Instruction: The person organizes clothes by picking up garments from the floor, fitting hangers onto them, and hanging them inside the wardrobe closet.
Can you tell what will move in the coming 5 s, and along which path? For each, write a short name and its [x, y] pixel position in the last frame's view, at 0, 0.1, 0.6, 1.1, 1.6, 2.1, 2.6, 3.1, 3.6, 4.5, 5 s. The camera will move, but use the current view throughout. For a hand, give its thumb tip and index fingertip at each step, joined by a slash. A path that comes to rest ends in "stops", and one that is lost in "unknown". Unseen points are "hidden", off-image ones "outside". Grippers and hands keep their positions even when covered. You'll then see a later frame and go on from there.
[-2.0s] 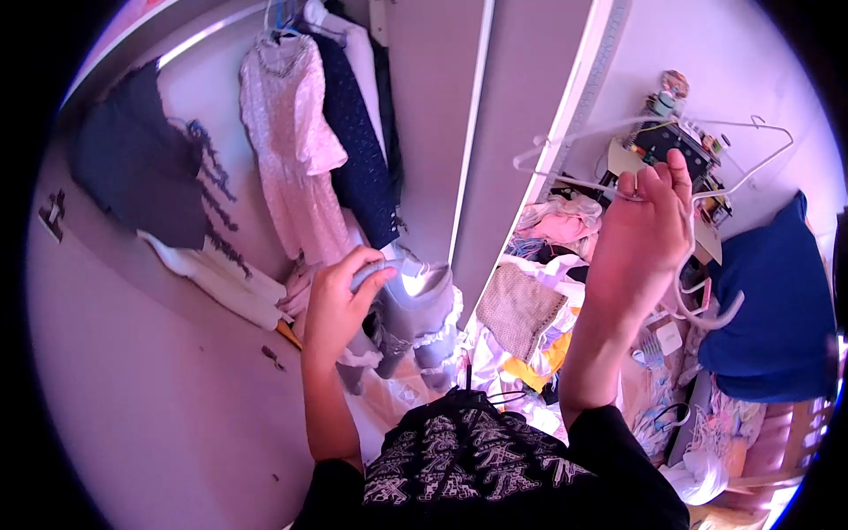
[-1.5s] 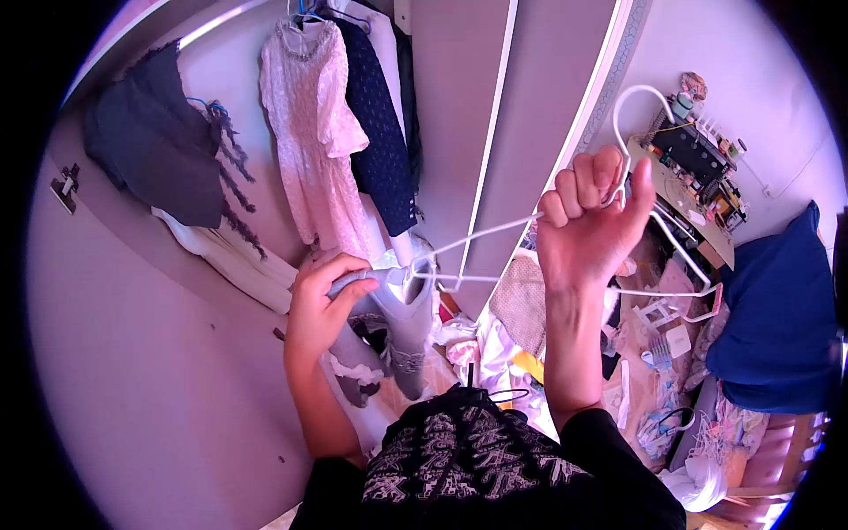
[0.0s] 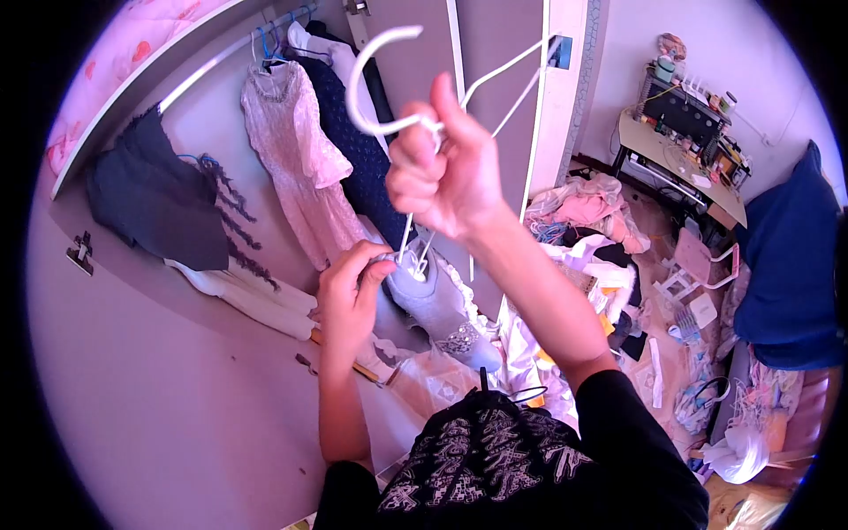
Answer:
white wire hanger: [461, 152] [448, 177] [379, 222] [370, 267] [386, 282] [418, 282] [437, 280] [446, 283] [442, 275] [415, 286] [405, 303]
gray top with lace ruffles: [437, 318] [436, 313] [392, 331] [376, 350] [412, 323] [456, 321] [486, 307] [488, 301] [478, 305] [465, 313] [457, 326]
left hand: [397, 260]/[390, 257] [381, 243]/[380, 247] [315, 257]/[325, 250] [320, 285]/[333, 290] [346, 302]/[359, 303] [382, 287]/[392, 313] [401, 281]/[411, 308] [409, 271]/[413, 296] [399, 268]/[404, 293] [377, 277]/[381, 299] [385, 297]/[380, 306]
right hand: [449, 72]/[440, 150] [428, 110]/[420, 179] [431, 329]/[436, 323] [390, 293]/[395, 288] [427, 277]/[411, 279] [487, 261]/[470, 263] [525, 236]/[507, 242] [530, 246]/[501, 246] [529, 232]/[496, 250] [506, 250]/[494, 259] [502, 258]/[516, 269]

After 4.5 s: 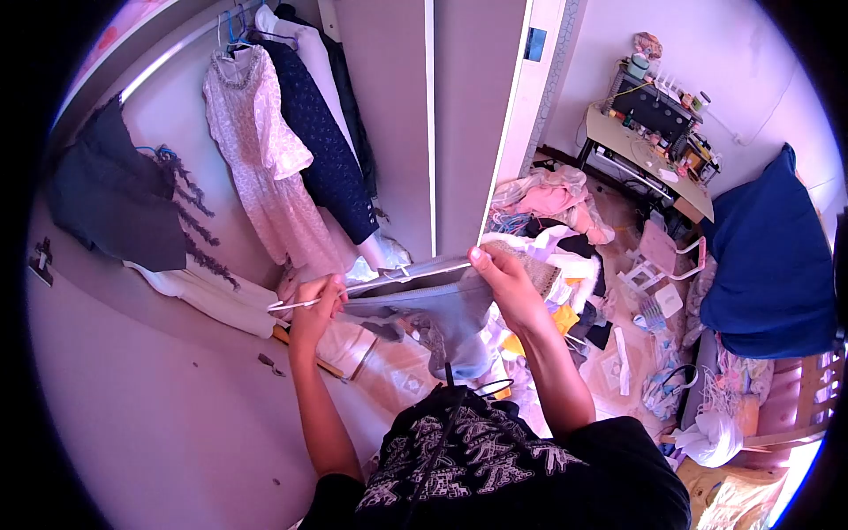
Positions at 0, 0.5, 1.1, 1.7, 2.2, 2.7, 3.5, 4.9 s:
white wire hanger: [378, 284] [367, 302] [373, 292] [372, 267] [283, 252] [176, 101] [218, 52] hidden
gray top with lace ruffles: [431, 311] [422, 325] [409, 318] [351, 287] [333, 303] [234, 163] [244, 113] hidden
left hand: [337, 274]/[342, 298] [346, 296]/[341, 306] [358, 275]/[361, 275] [356, 246]/[348, 246] [269, 246]/[268, 230] [233, 227]/[234, 225] [176, 106]/[204, 88] [530, 361]/[527, 368]
right hand: [474, 245]/[460, 255] [468, 253]/[483, 264] [450, 251]/[454, 243] [409, 328]/[410, 315] [360, 268]/[356, 269] [208, 93]/[210, 109] [244, 64]/[257, 60] [518, 411]/[513, 415]

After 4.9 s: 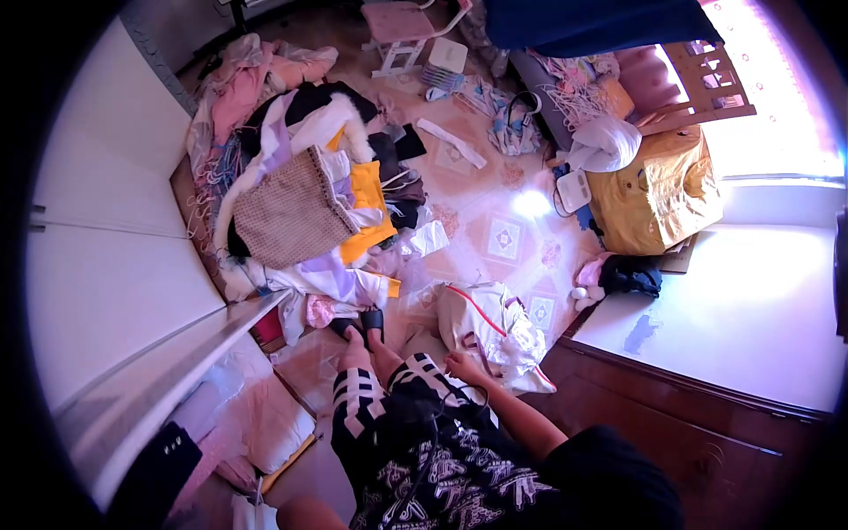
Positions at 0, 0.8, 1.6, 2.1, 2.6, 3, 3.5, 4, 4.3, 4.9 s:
beige knit jacket with black collar: [289, 209] [289, 209] [293, 211] [451, 213] [532, 239] [551, 274] [517, 338] [473, 302] [428, 264] [410, 370]
light blue wire hanger: hidden [251, 271] [251, 271] [328, 233] [553, 156] [420, 115] [388, 117] [434, 191] [434, 198] [581, 120]
left hand: [428, 400]/[429, 392] [340, 365]/[341, 367] [354, 374]/[353, 375] [355, 312]/[339, 302] [634, 300]/[630, 285] [743, 409]/[696, 449] [718, 478]/[667, 445] [628, 492]/[525, 497] [424, 270]/[448, 254] outside/[479, 260]
right hand: [445, 354]/[443, 357] [254, 253]/[259, 233] [284, 249]/[285, 245] [505, 188]/[495, 185] [701, 223]/[694, 218] [687, 403]/[697, 409] [770, 236]/[733, 299] [678, 250]/[667, 289] [669, 225]/[664, 258] [672, 207]/[660, 216]

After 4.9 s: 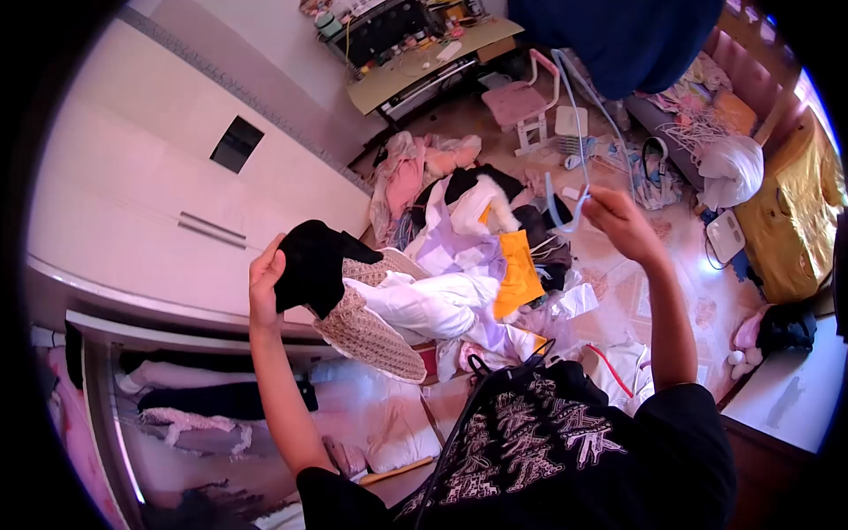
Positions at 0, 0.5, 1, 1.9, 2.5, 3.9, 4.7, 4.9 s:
beige knit jacket with black collar: [364, 298] [296, 339] [305, 350] [324, 345] [392, 357] [420, 296] [403, 300] [406, 297]
light blue wire hanger: [594, 152] [459, 249] [406, 292] [349, 335] [388, 344] [412, 342] [376, 328] [395, 340]
left hand: [281, 244]/[302, 231] [160, 313]/[187, 277] [198, 324]/[222, 335] [239, 313]/[255, 325] [355, 341]/[342, 335] [361, 381]/[362, 364] [318, 365]/[319, 346] [336, 368]/[340, 352]
right hand: [586, 194]/[588, 209] [466, 234]/[485, 245] [404, 263]/[435, 275] [317, 344]/[335, 343] [410, 273]/[404, 284] [429, 212]/[427, 212] [456, 207]/[456, 196] [457, 200]/[451, 191]

